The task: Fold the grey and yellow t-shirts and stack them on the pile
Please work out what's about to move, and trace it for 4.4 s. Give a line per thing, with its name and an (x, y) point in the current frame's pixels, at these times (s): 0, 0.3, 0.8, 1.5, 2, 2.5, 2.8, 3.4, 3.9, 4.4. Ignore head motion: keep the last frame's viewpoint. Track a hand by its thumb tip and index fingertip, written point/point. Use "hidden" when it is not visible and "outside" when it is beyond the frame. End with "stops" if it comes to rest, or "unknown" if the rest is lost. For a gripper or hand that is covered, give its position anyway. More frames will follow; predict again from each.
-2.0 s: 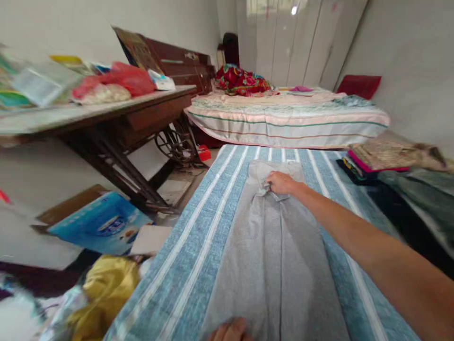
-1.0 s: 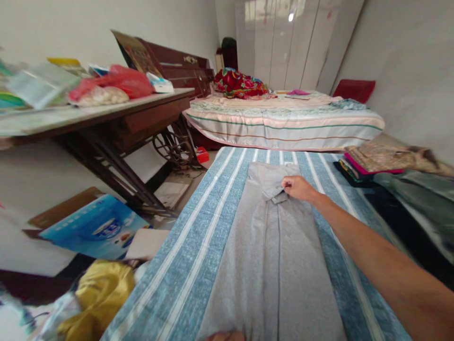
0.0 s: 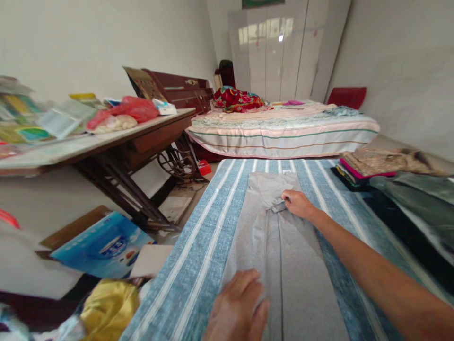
grey t-shirt: (278, 260) (278, 245) (277, 233) (278, 228) (275, 224) (275, 225) (277, 226) (276, 220) stops
right hand: (288, 202)/(281, 202) (283, 204)/(276, 200) (279, 198)/(276, 201) (276, 204)/(270, 201) (270, 191)/(267, 192) (246, 172)/(249, 170) (249, 173)/(251, 171) (266, 169)/(269, 171) (283, 186)/(286, 188) (285, 182)/(287, 182)

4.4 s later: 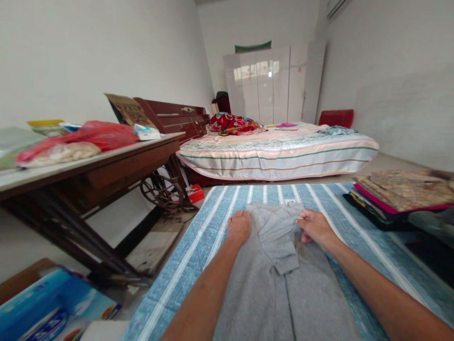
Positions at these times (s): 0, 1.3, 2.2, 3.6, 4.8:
grey t-shirt: (284, 282) (280, 283) (278, 274) (278, 270) (276, 277)
left hand: (248, 220)/(249, 215) (253, 199)/(250, 202) (250, 201)/(246, 193) (244, 202)/(246, 199) (246, 202)/(249, 199)
right hand: (295, 221)/(297, 222) (297, 221)/(299, 222) (294, 225)/(286, 214) (295, 221)/(285, 211) (296, 225)/(287, 215)

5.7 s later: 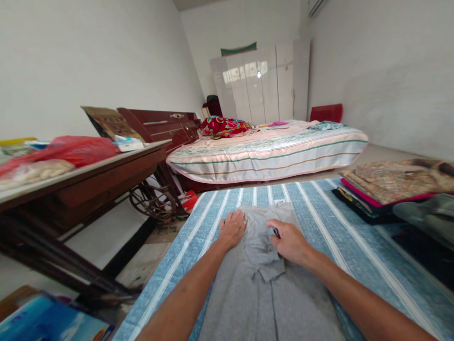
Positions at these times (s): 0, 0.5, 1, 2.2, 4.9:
grey t-shirt: (268, 282) (270, 292) (279, 304) (270, 300) (269, 292)
left hand: (245, 222)/(244, 214) (245, 222)/(245, 218) (268, 264)/(272, 262) (249, 239)/(250, 230) unknown
right hand: (275, 236)/(265, 228) (279, 225)/(274, 218) (279, 225)/(274, 219) (257, 260)/(261, 247) (293, 210)/(287, 206)

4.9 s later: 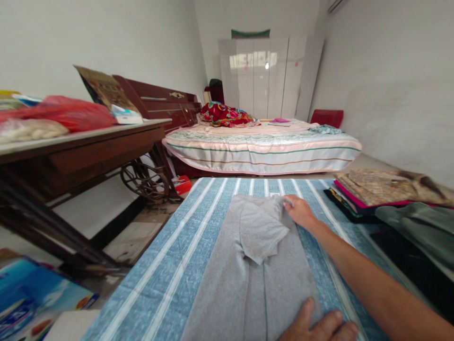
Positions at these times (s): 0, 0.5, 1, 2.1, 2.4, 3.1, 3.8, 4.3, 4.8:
grey t-shirt: (255, 273) (256, 272) (256, 272) (260, 298) stops
right hand: (286, 203)/(281, 199) (272, 215)/(272, 208) (266, 226)/(267, 215) (256, 268)/(253, 257) (261, 244)/(259, 249) (262, 246)/(261, 252) (256, 258)/(257, 263) (255, 251)/(261, 257) (257, 238)/(255, 231)

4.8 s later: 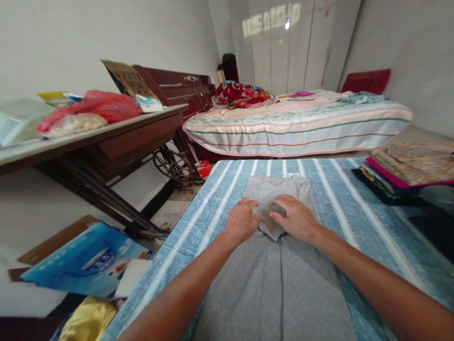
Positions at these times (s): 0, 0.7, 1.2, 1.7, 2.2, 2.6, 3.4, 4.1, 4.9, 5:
grey t-shirt: (277, 263) (280, 291) outside outside outside outside outside outside outside outside
left hand: (259, 216)/(260, 207) (270, 228)/(265, 210) outside/(254, 329) outside outside unknown
right hand: (272, 214)/(270, 207) (275, 221)/(279, 202) outside/(252, 288) outside/(255, 309) outside unknown

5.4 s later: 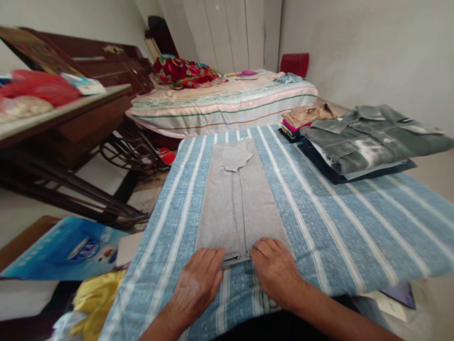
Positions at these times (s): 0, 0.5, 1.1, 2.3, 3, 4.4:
grey t-shirt: (238, 200) (238, 202) (237, 200) (238, 217) (238, 189) (240, 193)
left hand: (218, 267)/(227, 254) (217, 266)/(226, 254) (214, 264)/(226, 253) (207, 231)/(217, 241) (211, 167)/(214, 168) (235, 192)/(231, 179)
right hand: (258, 258)/(251, 261) (265, 264)/(254, 254) (270, 258)/(257, 248) (277, 214)/(280, 230) (245, 158)/(248, 159) (242, 186)/(240, 174)

